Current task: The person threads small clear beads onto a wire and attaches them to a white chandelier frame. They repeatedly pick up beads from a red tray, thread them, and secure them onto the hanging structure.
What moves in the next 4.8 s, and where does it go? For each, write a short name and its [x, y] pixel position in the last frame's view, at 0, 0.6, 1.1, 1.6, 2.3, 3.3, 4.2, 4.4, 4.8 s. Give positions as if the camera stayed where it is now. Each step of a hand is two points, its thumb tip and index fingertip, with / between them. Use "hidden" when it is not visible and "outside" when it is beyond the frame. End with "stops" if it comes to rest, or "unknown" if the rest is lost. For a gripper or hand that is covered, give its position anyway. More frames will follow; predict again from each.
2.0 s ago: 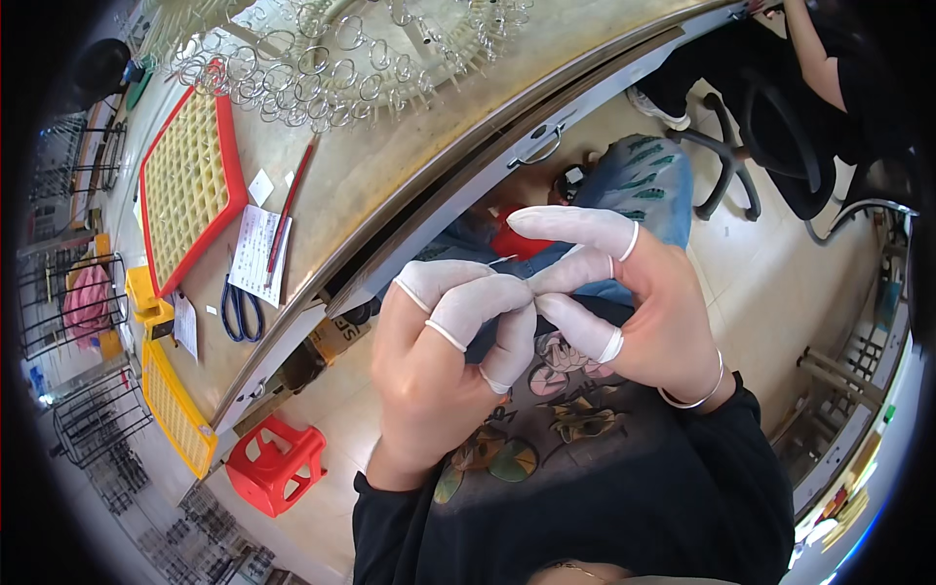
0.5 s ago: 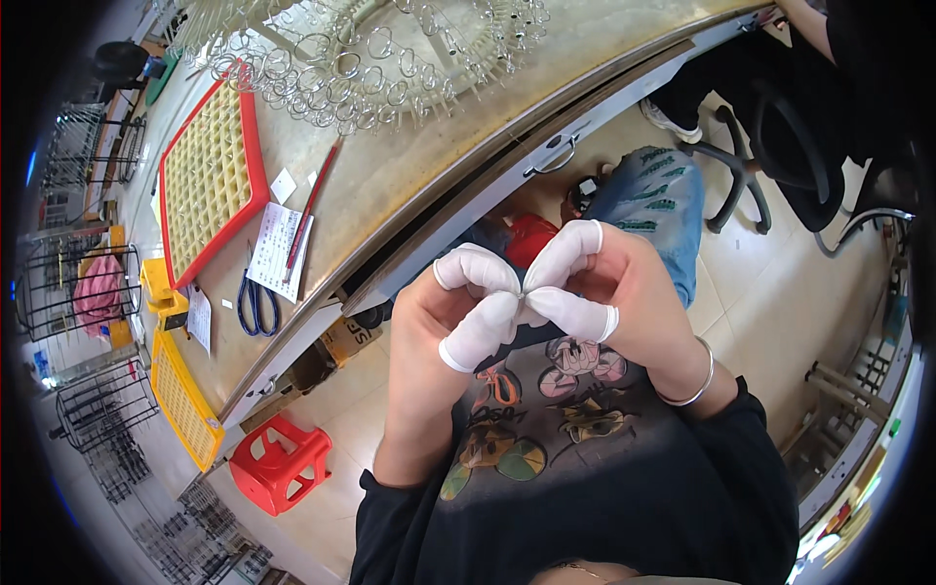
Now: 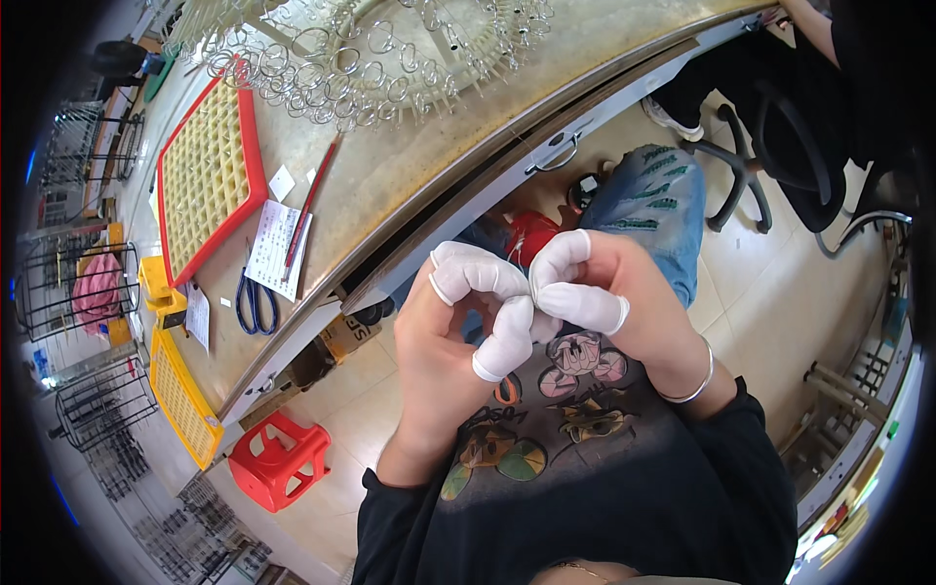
thin silver wire: [529, 290] [523, 278] [530, 285] [524, 297] [524, 287] [536, 282] [546, 300] [543, 295] [545, 305]
left hand: [519, 303]/[512, 288] [517, 299]/[504, 278] [520, 300]/[512, 283] [513, 311]/[505, 295] [515, 314]/[507, 295] [530, 309]/[518, 288] [537, 323]/[525, 302] stops
right hand: [544, 299]/[539, 286] [540, 294]/[541, 273] [543, 291]/[550, 274] [540, 303]/[537, 285] [538, 300]/[535, 279] [545, 291]/[547, 277] [544, 314]/[556, 293] [550, 307]/[559, 289] [551, 312]/[557, 297]

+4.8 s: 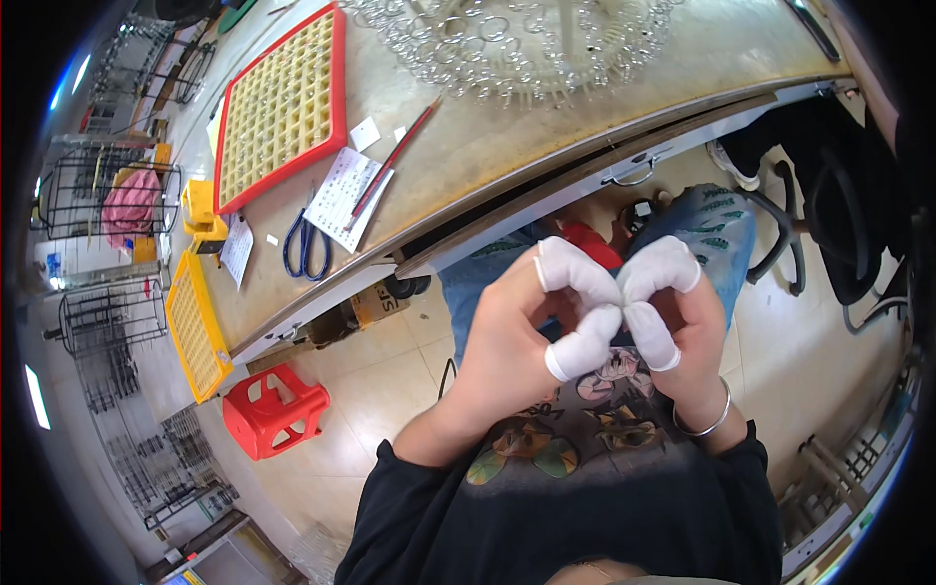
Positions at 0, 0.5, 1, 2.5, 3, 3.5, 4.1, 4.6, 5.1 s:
thin silver wire: [622, 303] [601, 282] [601, 286] [608, 282] [610, 282] [611, 287] [615, 291] [621, 269] [617, 275]
left hand: [607, 319]/[602, 299] [594, 290]/[595, 281] [591, 292]/[589, 278] [595, 293]/[591, 278] [598, 294]/[594, 278] [600, 295]/[595, 280] [604, 300]/[603, 288] [612, 286]/[607, 268] [610, 286]/[601, 277]
right hand: [623, 311]/[633, 297] [610, 293]/[609, 275] [612, 299]/[620, 278] [624, 284]/[617, 279] [627, 291]/[621, 287] [626, 287]/[625, 272] [625, 294]/[623, 288] [639, 265]/[628, 261] [622, 269]/[625, 264]

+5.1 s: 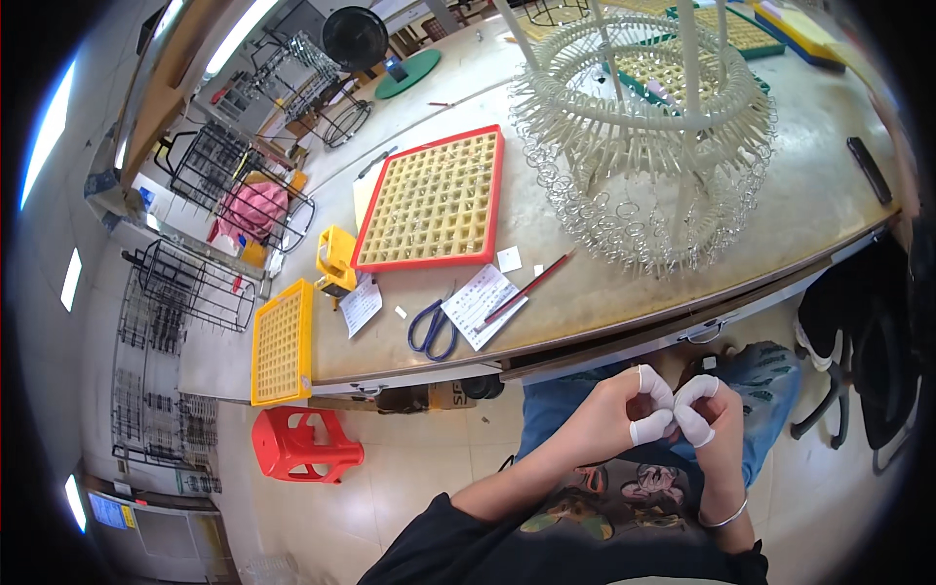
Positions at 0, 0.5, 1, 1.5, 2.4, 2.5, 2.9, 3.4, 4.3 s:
thin silver wire: [674, 411] [669, 406] [672, 420] [674, 412] [670, 402] [673, 403] [680, 407] [689, 393] [684, 405]
left hand: [668, 418]/[663, 411] [664, 415]/[660, 408] [664, 425]/[665, 416] [671, 415]/[667, 412] [663, 406]/[661, 398] [669, 408]/[666, 401] [677, 412]/[673, 402] [680, 401]/[682, 389] [675, 410]/[679, 398]
right hand: [679, 407]/[682, 404] [674, 407]/[680, 402] [681, 418]/[670, 421] [686, 406]/[670, 410] [678, 407]/[676, 404] [679, 412]/[679, 409] [688, 407]/[676, 408] [702, 387]/[690, 383] [689, 408]/[694, 398]

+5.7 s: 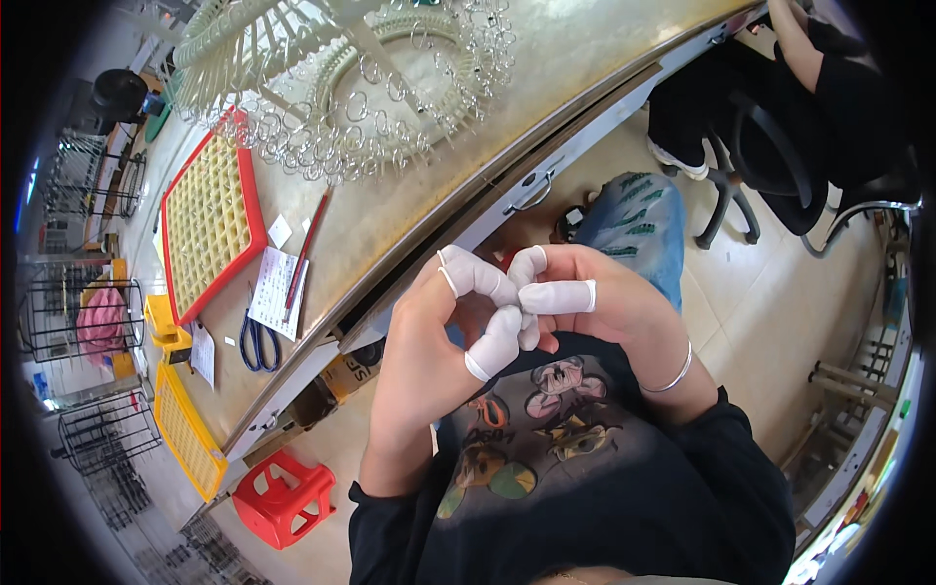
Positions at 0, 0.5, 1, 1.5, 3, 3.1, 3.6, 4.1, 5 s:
thin silver wire: [519, 303] [495, 266] [521, 276] [536, 280] [551, 290] [554, 291] [557, 289] [554, 289] [544, 290]
left hand: [511, 315]/[505, 302] [505, 289]/[489, 273] [518, 289]/[503, 276] [528, 306]/[515, 286] [543, 312]/[531, 293] [546, 312]/[531, 292] [546, 314]/[531, 296] [542, 310]/[531, 291] [538, 311]/[526, 293]
right hand: [532, 295]/[522, 301] [537, 244]/[518, 249] [540, 262]/[534, 258] [547, 280]/[555, 266] [556, 297]/[566, 284] [559, 295]/[569, 281] [563, 277]/[568, 268] [559, 286]/[565, 273] [554, 292]/[558, 281]

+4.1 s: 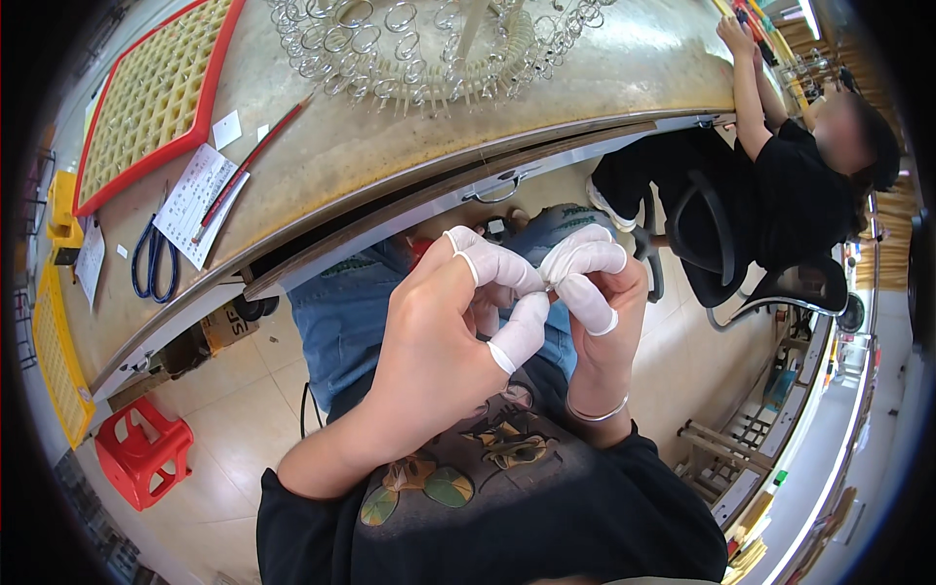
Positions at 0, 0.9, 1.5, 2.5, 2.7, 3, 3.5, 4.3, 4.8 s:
thin silver wire: [548, 288] [538, 286] [547, 293] [538, 272] [540, 274] [548, 281] [549, 281] [512, 267] [500, 250]
left hand: [530, 306]/[527, 283] [524, 307]/[522, 284] [530, 304]/[532, 281] [529, 284]/[529, 273] [531, 288]/[532, 275] [532, 295]/[535, 274] [533, 295]/[536, 276] [498, 265]/[501, 258] [445, 244]/[457, 224]
right hand: [553, 286]/[563, 275] [544, 292]/[558, 282] [547, 299]/[563, 282] [538, 282]/[554, 272] [539, 287]/[559, 275] [543, 295]/[563, 277] [543, 286]/[562, 281] [528, 265]/[522, 247] [543, 269]/[539, 268]

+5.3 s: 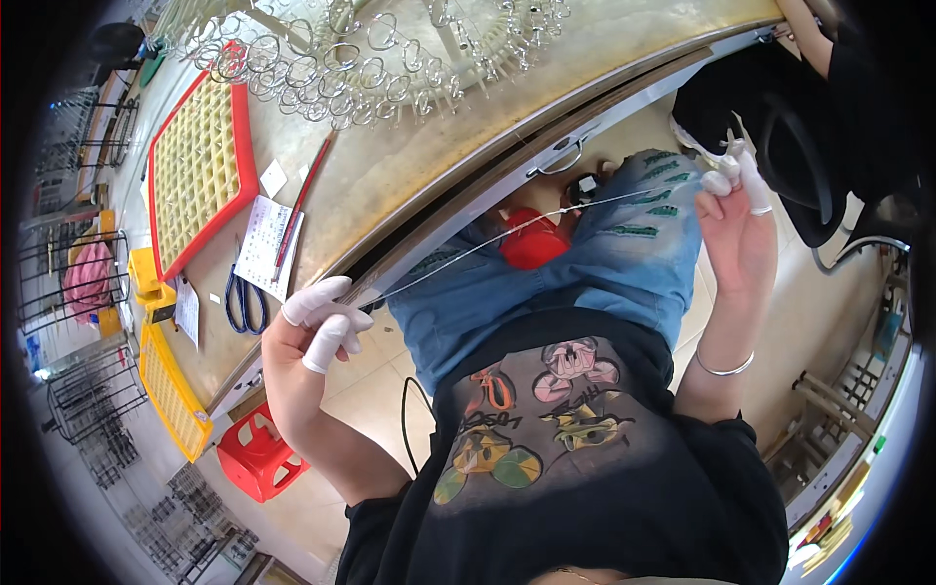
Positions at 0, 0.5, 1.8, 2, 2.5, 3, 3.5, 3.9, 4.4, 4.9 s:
thin silver wire: [538, 218] [535, 222] [544, 263] [536, 275] [527, 290] [524, 307] [486, 294] [485, 325] stops
left hand: [338, 319]/[344, 287] [318, 311]/[315, 300] [480, 290]/[488, 259] [516, 294]/[517, 260] [510, 296]/[503, 279] [510, 307]/[505, 293] [448, 314]/[456, 277] [453, 326]/[461, 313] [437, 332]/[450, 307] [451, 332]/[461, 309]
right hand: [747, 161]/[734, 143] [762, 154]/[752, 133] [567, 264]/[516, 205] [568, 282]/[513, 203] [537, 302]/[528, 280] [534, 314]/[531, 303] [519, 319]/[519, 310] [508, 336]/[502, 320] [511, 317]/[518, 306] [525, 329]/[525, 319]

